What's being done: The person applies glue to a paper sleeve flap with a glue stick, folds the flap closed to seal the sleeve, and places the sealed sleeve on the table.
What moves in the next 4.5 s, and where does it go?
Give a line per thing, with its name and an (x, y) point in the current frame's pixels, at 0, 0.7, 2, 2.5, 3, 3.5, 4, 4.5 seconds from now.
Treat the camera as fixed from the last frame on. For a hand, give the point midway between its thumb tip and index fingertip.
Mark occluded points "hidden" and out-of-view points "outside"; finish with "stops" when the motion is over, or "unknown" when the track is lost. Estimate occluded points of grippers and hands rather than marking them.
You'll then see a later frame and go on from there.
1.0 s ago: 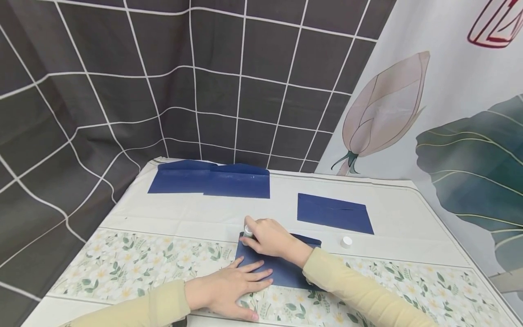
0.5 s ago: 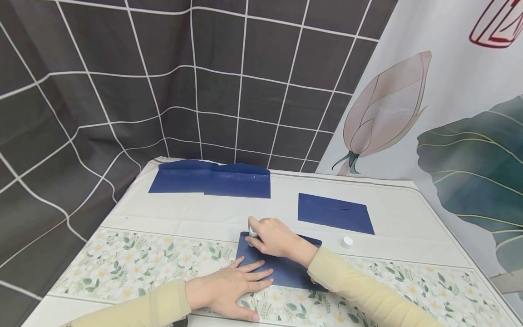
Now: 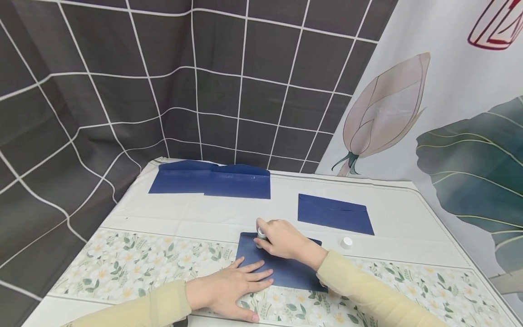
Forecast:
white and green glue stick: (261, 233) (274, 236) (300, 240) (310, 242) (319, 245) (325, 244) (313, 235) (272, 236)
right hand: (260, 238) (274, 239) (298, 243) (310, 244) (319, 246) (324, 243) (313, 233) (271, 239)

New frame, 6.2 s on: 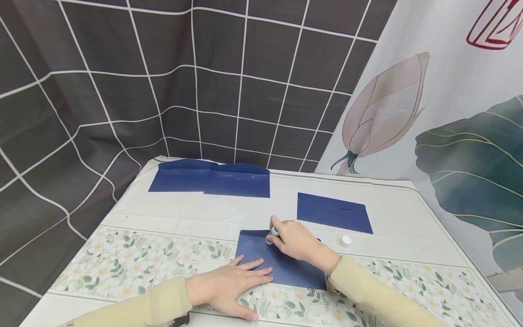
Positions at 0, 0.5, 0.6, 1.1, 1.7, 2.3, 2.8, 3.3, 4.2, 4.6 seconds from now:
white and green glue stick: (273, 234) (290, 237) (294, 237) (306, 239) (320, 240) (329, 245) (333, 232) (321, 215) (301, 218) (300, 224)
right hand: (272, 235) (290, 238) (292, 238) (306, 240) (320, 240) (331, 251) (336, 233) (325, 218) (304, 220) (302, 227)

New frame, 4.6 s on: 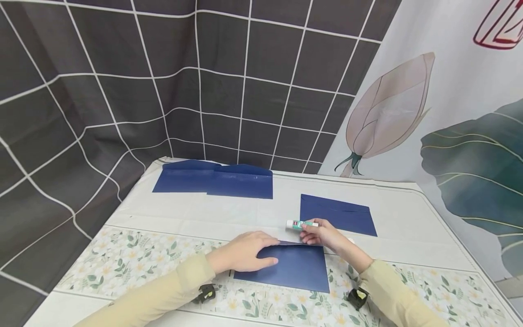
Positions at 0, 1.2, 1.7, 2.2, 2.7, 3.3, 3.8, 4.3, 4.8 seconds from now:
white and green glue stick: (302, 225) (302, 236) stops
left hand: (282, 253) (280, 266) (280, 269) (289, 266) (306, 273) (302, 273) unknown
right hand: (304, 228) (305, 238) (305, 239) (308, 238) (309, 236) (307, 239) stops

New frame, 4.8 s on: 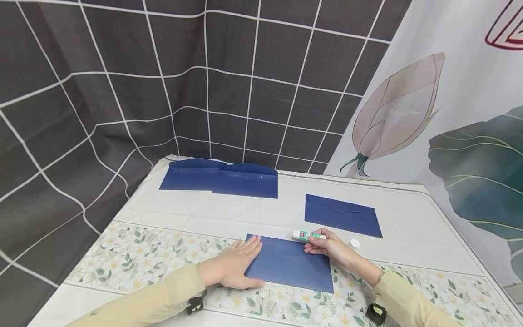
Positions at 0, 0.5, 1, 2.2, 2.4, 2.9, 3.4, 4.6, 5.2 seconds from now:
white and green glue stick: (309, 236) (309, 236) (308, 237) (313, 235) (313, 236) (314, 233) (321, 237) (318, 266) (315, 270)
dark blue paper sleeve: (288, 263) (288, 263) (287, 263) (288, 262) (288, 262) (286, 262) (288, 242) (340, 207) (343, 213)
right hand: (312, 240) (313, 240) (311, 241) (317, 240) (317, 239) (319, 238) (326, 241) (323, 270) (321, 273)

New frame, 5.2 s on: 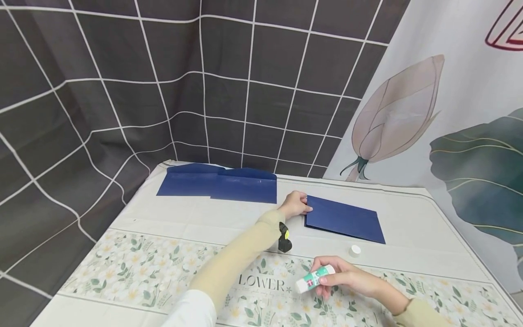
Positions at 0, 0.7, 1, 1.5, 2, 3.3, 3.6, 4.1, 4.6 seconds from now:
white and green glue stick: (315, 278) (313, 280) (311, 280) (312, 280) (317, 280) (317, 282) (317, 281) (316, 279) (325, 271)
dark blue paper sleeve: (244, 186) (244, 186) (244, 186) (244, 186) (244, 186) (245, 186) (244, 184) (247, 177) (254, 192)
left hand: (314, 203) (302, 197) (280, 185) (232, 167) (221, 170) (220, 172) (218, 168) (220, 159) (224, 173)
right hand: (321, 281) (319, 283) (317, 283) (318, 283) (322, 282) (322, 284) (322, 284) (321, 283) (331, 275)

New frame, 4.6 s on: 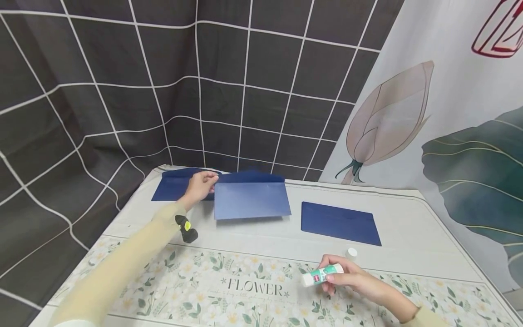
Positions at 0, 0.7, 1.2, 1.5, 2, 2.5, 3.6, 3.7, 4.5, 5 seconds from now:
white and green glue stick: (322, 274) (329, 271) (330, 272) (329, 273) (329, 275) (327, 275) (326, 255) (326, 254) (305, 251) (299, 252)
dark blue paper sleeve: (251, 195) (267, 243) (274, 263) (277, 273) stops
left hand: (220, 177) (236, 214) (242, 231) (243, 240) (242, 243) (239, 242) (264, 310) unknown
right hand: (328, 278) (336, 274) (336, 277) (337, 278) (336, 280) (335, 280) (330, 257) (329, 255) (304, 254) (299, 256)

